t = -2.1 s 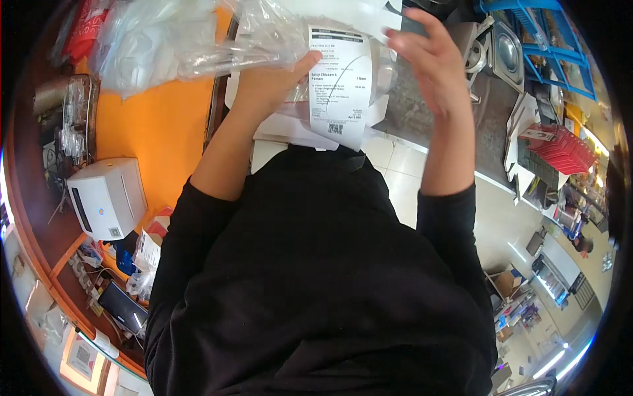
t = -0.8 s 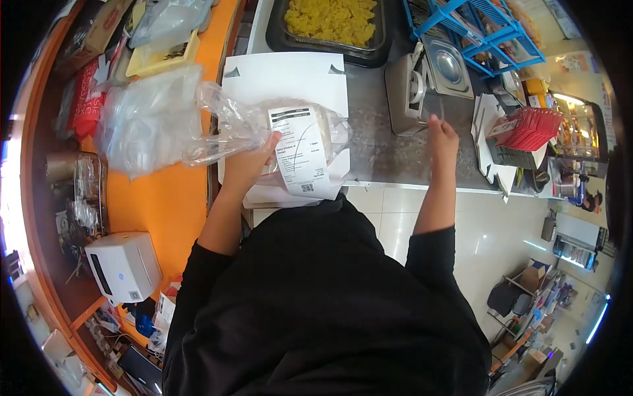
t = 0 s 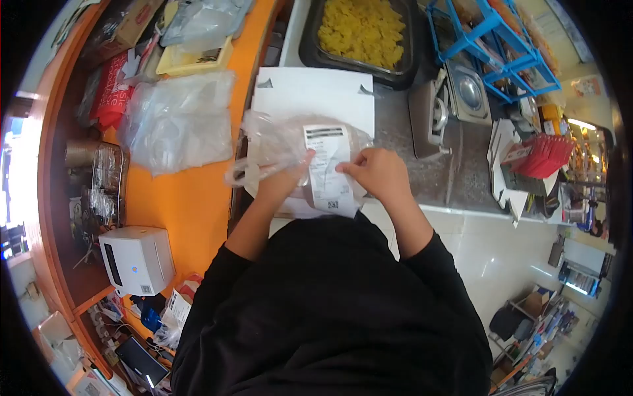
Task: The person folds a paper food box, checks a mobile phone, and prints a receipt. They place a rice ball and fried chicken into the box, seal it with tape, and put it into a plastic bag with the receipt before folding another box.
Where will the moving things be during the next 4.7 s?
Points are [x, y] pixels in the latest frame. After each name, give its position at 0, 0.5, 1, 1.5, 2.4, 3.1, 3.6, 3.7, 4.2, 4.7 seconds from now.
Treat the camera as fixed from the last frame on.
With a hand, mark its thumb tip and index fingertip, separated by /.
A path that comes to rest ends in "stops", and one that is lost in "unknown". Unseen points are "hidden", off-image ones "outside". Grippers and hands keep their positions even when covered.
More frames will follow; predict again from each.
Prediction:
clear plastic bag with food box: [302, 158] [306, 163] [324, 162] [322, 156] [282, 153] [301, 170] [304, 175] [306, 176] [310, 174] [313, 176]
printed receipt: [329, 168] [336, 171] [359, 173] [358, 169] [331, 183] [329, 180] [335, 187] [337, 188] [335, 182] [331, 177]
thin bag tie: hidden hidden hidden hidden [310, 138] [319, 145] [321, 143] [321, 145] [315, 152] [314, 155]
left hand: [313, 153]/[304, 155] [315, 163]/[312, 145] [334, 168]/[343, 163] [334, 172]/[343, 169] [309, 162]/[309, 160] [302, 159]/[299, 153] [305, 176]/[302, 165] [303, 180]/[303, 168] [308, 184]/[306, 172] [303, 170]/[307, 163]
right hand: [342, 170]/[360, 170] [302, 58]/[309, 55] [178, 49]/[181, 48] [177, 44]/[175, 46] [317, 152]/[314, 142] [316, 159]/[319, 143] [321, 155]/[328, 140] [321, 158]/[325, 143] [325, 160]/[329, 144] [324, 165]/[326, 151]

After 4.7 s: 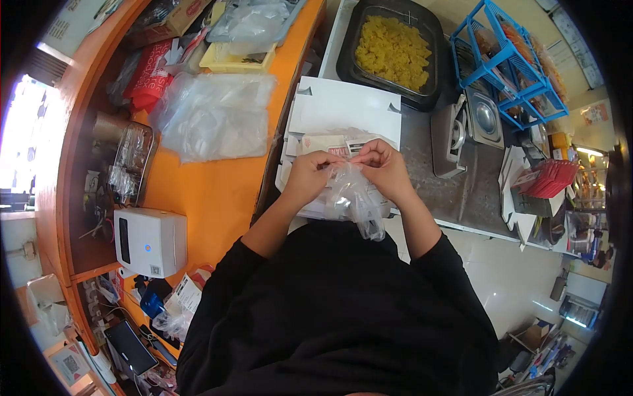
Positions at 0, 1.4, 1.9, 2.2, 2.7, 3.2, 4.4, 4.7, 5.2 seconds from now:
clear plastic bag with food box: [346, 175] [341, 176] [343, 171] [343, 170] [345, 169] [342, 170] [337, 165] [342, 159] [345, 155]
printed receipt: [362, 178] [361, 155] [365, 155] [365, 153] [366, 151] [365, 172] [360, 175] [380, 195] [378, 176]
left hand: [338, 169]/[341, 164] [345, 167]/[347, 163] [345, 176]/[346, 173] [346, 178]/[348, 174] [345, 172]/[346, 172] [343, 168]/[344, 168] [323, 175]/[324, 171] [396, 199]/[399, 196] [395, 185]/[388, 186]
right hand: [357, 167]/[361, 154] [353, 168]/[362, 156] [356, 176]/[366, 165] [358, 173]/[368, 162] [363, 170]/[364, 166] [356, 173]/[356, 169] [393, 189]/[399, 188] [381, 207]/[382, 203] [370, 236]/[374, 234]

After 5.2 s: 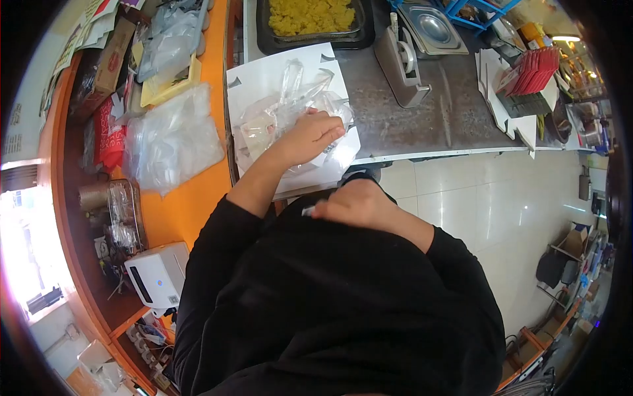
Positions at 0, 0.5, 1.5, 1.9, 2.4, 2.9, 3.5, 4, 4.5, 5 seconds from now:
clear plastic bag with food box: [282, 127] [284, 143] [179, 226] stops
printed receipt: [321, 134] [299, 137] hidden hidden hidden hidden hidden hidden hidden hidden
torn receipt stub: [311, 211] [382, 164] [394, 183] hidden hidden hidden hidden hidden [560, 274] hidden
left hand: [342, 135]/[339, 138] [250, 135]/[241, 142] [177, 163]/[160, 157] [326, 159]/[325, 138] [539, 244]/[546, 240] [583, 250]/[584, 246] unknown
right hand: [328, 200]/[331, 197] [389, 136]/[392, 139] [393, 169]/[392, 187] [441, 184]/[442, 173] [522, 279]/[524, 279] [491, 278]/[489, 280] [483, 309]/[480, 312] [562, 277]/[558, 276] [561, 274]/[560, 273] [569, 263]/[567, 266]

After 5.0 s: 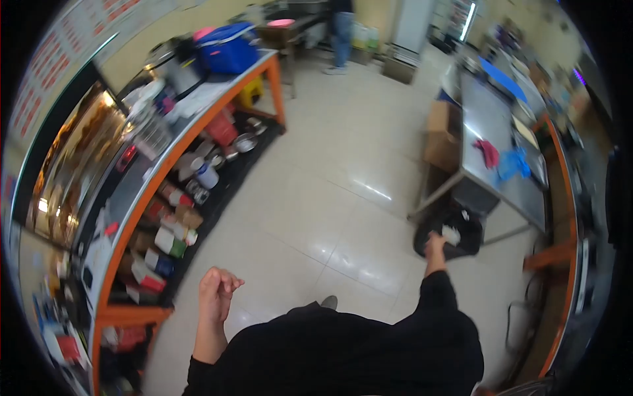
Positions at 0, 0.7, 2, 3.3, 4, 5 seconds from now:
stack of folded red paper boxes: [67, 346] [67, 346] [67, 346] [70, 371] hidden hidden
red and green paper box blank: hidden hidden hidden [78, 353] [74, 371] hidden
left hand: [212, 272]/[224, 283] [164, 383]/[160, 372] [84, 385]/[83, 383] unknown
right hand: [431, 233]/[437, 235] outside unknown

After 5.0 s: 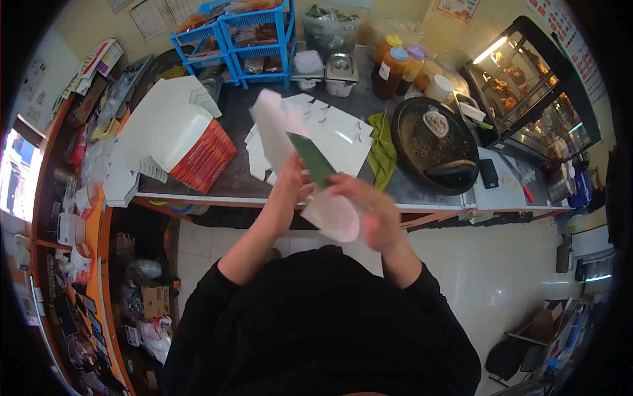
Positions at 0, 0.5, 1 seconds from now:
red and green paper box blank: [307, 166] [286, 164] [333, 182]
left hand: [293, 169]/[313, 157] [322, 192]/[329, 196] [297, 203]/[299, 203]
right hand: [377, 218]/[346, 178] [332, 194]/[337, 165] [344, 173]/[347, 161]

